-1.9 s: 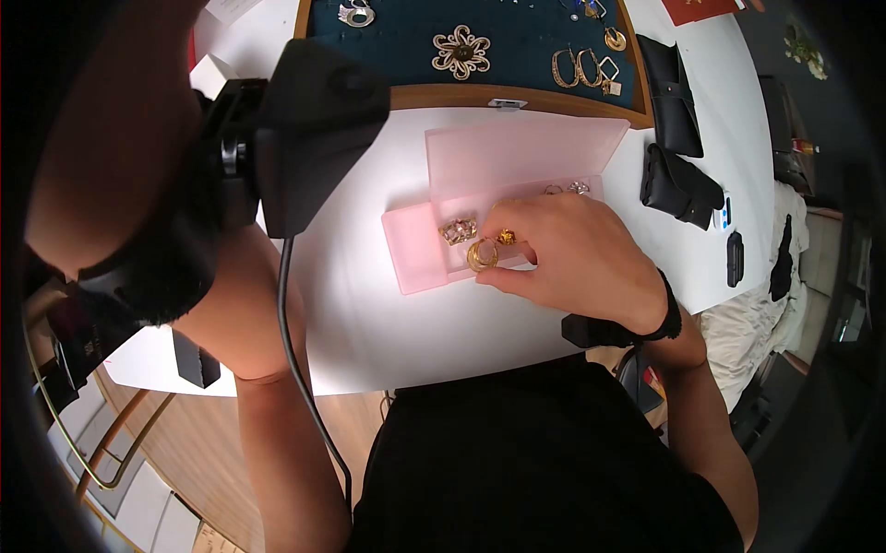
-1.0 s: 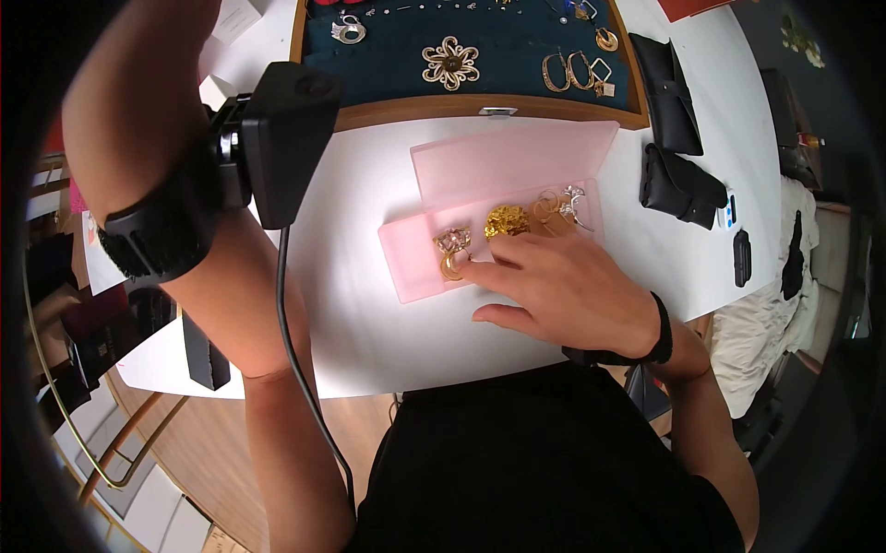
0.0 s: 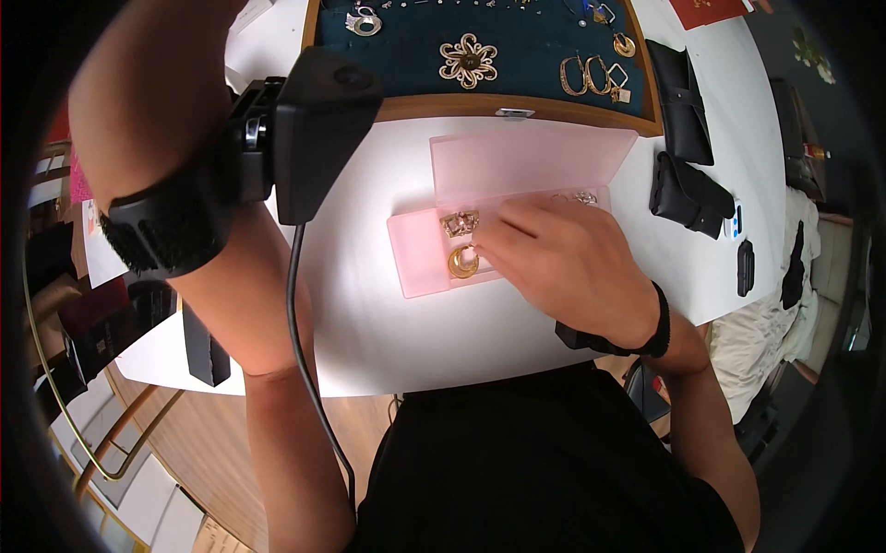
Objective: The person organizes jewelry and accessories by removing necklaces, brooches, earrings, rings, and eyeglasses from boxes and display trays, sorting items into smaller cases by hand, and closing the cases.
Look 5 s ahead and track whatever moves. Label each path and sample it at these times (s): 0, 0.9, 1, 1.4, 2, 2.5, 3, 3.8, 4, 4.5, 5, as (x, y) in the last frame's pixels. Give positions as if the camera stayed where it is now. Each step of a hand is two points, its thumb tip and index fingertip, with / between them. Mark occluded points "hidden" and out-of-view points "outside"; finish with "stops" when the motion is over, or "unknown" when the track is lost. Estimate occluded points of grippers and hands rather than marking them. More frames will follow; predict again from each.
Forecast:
square pearl earring with gold tag: (601, 12) (601, 12) (601, 12) (601, 12) (601, 12) (601, 15) (602, 13) outside outside outside hidden
right hand: (503, 252)/(502, 237) (507, 267)/(502, 260) (534, 240)/(533, 234) (684, 90)/(682, 78) (641, 15)/(640, 15) (622, 14)/(621, 11) (622, 10)/(618, 1) outside outside outside outside

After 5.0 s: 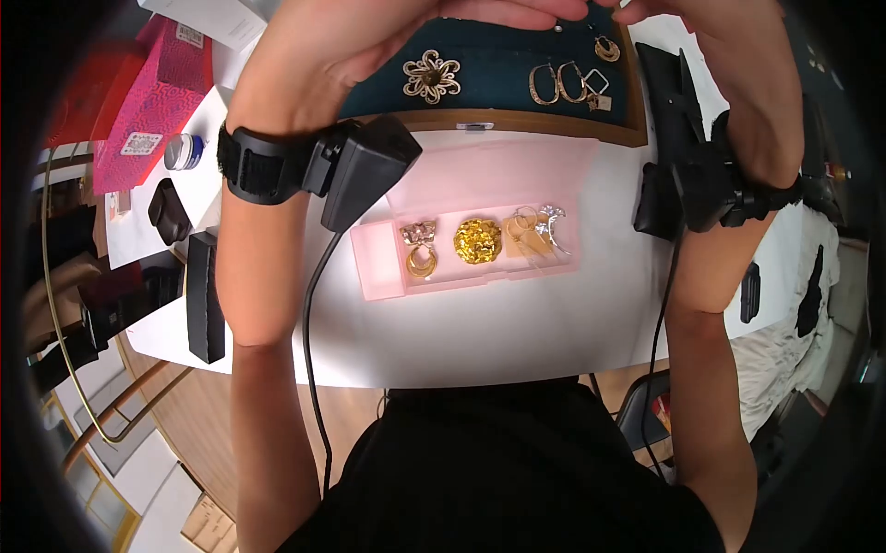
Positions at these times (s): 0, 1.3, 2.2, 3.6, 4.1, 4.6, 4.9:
square pearl earring with gold tag: hidden (509, 200) (449, 272) (447, 261) stops
right hand: outside (530, 187)/(515, 168) (460, 270)/(459, 263) (465, 270)/(466, 261) (487, 254)/(490, 226) (539, 237)/(542, 216) (630, 231)/(641, 224)

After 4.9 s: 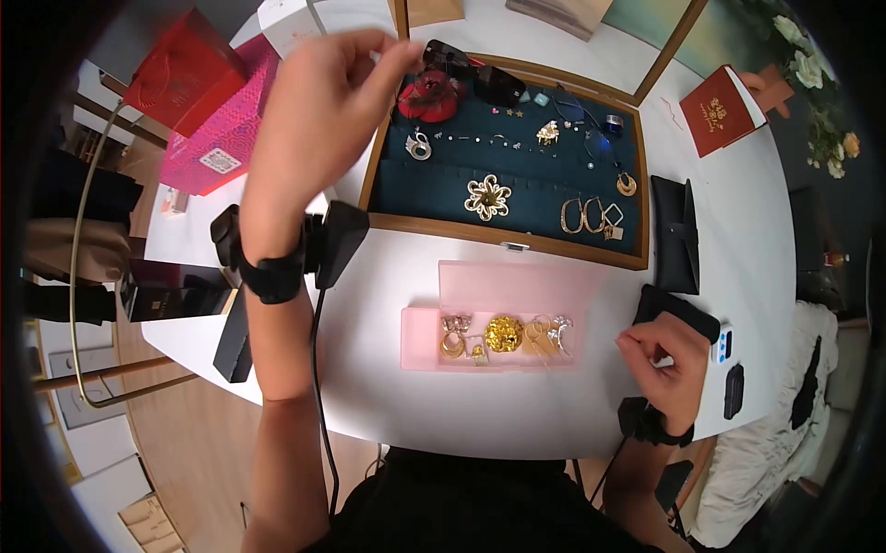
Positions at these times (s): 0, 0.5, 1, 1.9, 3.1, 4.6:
small pink gem earring: (496, 111) (496, 111) hidden hidden (583, 173) (653, 167)
left hand: (413, 57)/(394, 67) (403, 164)/(398, 161) (492, 106)/(493, 98) (499, 110)/(499, 107) (572, 177)/(558, 172) (635, 198)/(642, 148)
right hand: (621, 339)/(630, 334) (640, 323)/(650, 323) (629, 325)/(645, 325) (625, 321)/(641, 318) (640, 320)/(654, 312) (638, 189)/(658, 168)

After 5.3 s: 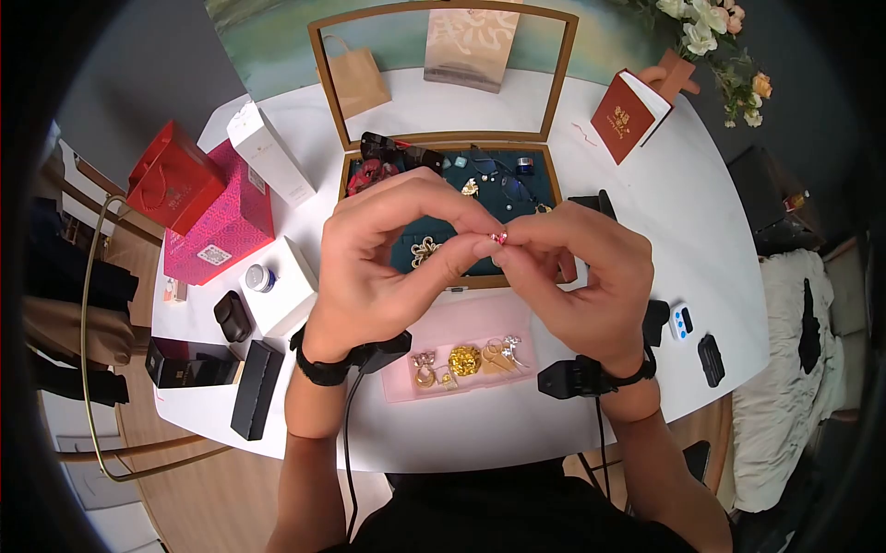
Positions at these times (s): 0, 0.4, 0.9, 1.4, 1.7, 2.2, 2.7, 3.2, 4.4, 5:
small pink gem earring: (498, 238) (505, 251) (498, 248) (496, 243) (502, 250) (512, 257) (514, 255) (513, 267) (510, 267) (523, 257)
left hand: (484, 249)/(478, 235) (494, 273)/(484, 240) (487, 268)/(478, 231) (487, 262)/(482, 226) (484, 261)/(485, 226) (489, 260)/(494, 239) (492, 255)/(486, 244) (500, 279)/(491, 243) (480, 267)/(480, 253) (481, 259)/(490, 250)
right hand: (503, 251)/(509, 235) (504, 251)/(506, 240) (514, 250)/(511, 236) (516, 252)/(515, 240) (521, 254)/(523, 243) (523, 253)/(524, 239) (515, 256)/(512, 235) (523, 262)/(515, 235) (509, 270)/(504, 246) (506, 267)/(506, 241)

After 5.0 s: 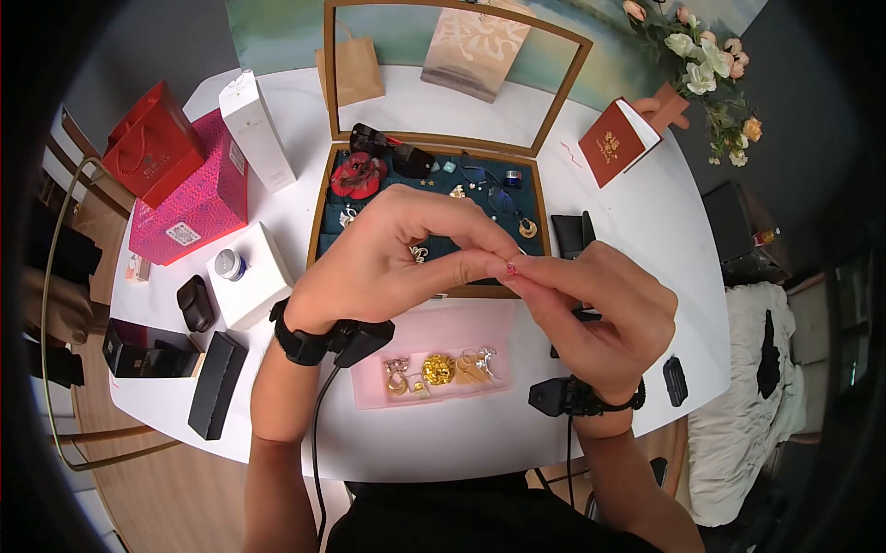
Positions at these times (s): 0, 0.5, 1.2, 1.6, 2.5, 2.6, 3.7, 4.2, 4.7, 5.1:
small pink gem earring: (511, 270) (514, 271) hidden hidden (402, 180) stops
left hand: (494, 268)/(504, 260) (460, 283)/(468, 272) (222, 161)/(217, 140) (225, 172)/(222, 143) (253, 152)/(239, 135) (252, 131)/(232, 135) (371, 202)/(360, 165) (383, 203)/(367, 167) (387, 200)/(372, 167) (373, 193)/(357, 162)
right hand: (519, 279)/(529, 254) (492, 293)/(495, 273) (414, 166)/(416, 160) (397, 177)/(399, 175) (406, 176)/(404, 170) (415, 175)/(412, 165) (490, 369)/(490, 358) (491, 366)/(491, 358) (531, 279)/(531, 274) (485, 213)/(483, 203)

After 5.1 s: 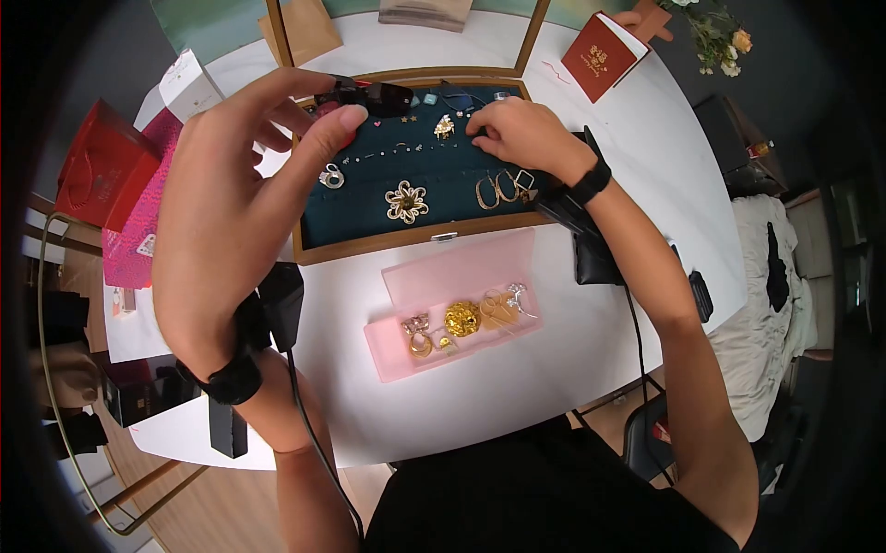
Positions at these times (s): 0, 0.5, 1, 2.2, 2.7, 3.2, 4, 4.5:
gold flower brooch with amber stone: (406, 202) (406, 202) (406, 202) (406, 202) (406, 202) (406, 200) (456, 92) (454, 92)
small crystal stud earring: (489, 146) (488, 145) (467, 140) (467, 142) (467, 142) (467, 142) (467, 142) hidden
left hand: (354, 117)/(326, 91) (359, 118)/(336, 91) (356, 121)/(334, 93) (343, 118)/(322, 92) (390, 139)/(374, 112) (410, 214)/(412, 177) (470, 100)/(467, 72) (472, 103)/(461, 53)
right hand: (481, 139)/(476, 129) (497, 144)/(494, 136) (474, 137)/(474, 133) (544, 130)/(536, 125) (604, 140)/(605, 127) (654, 154)/(657, 131) (524, 179)/(531, 86) (465, 143)/(483, 38)

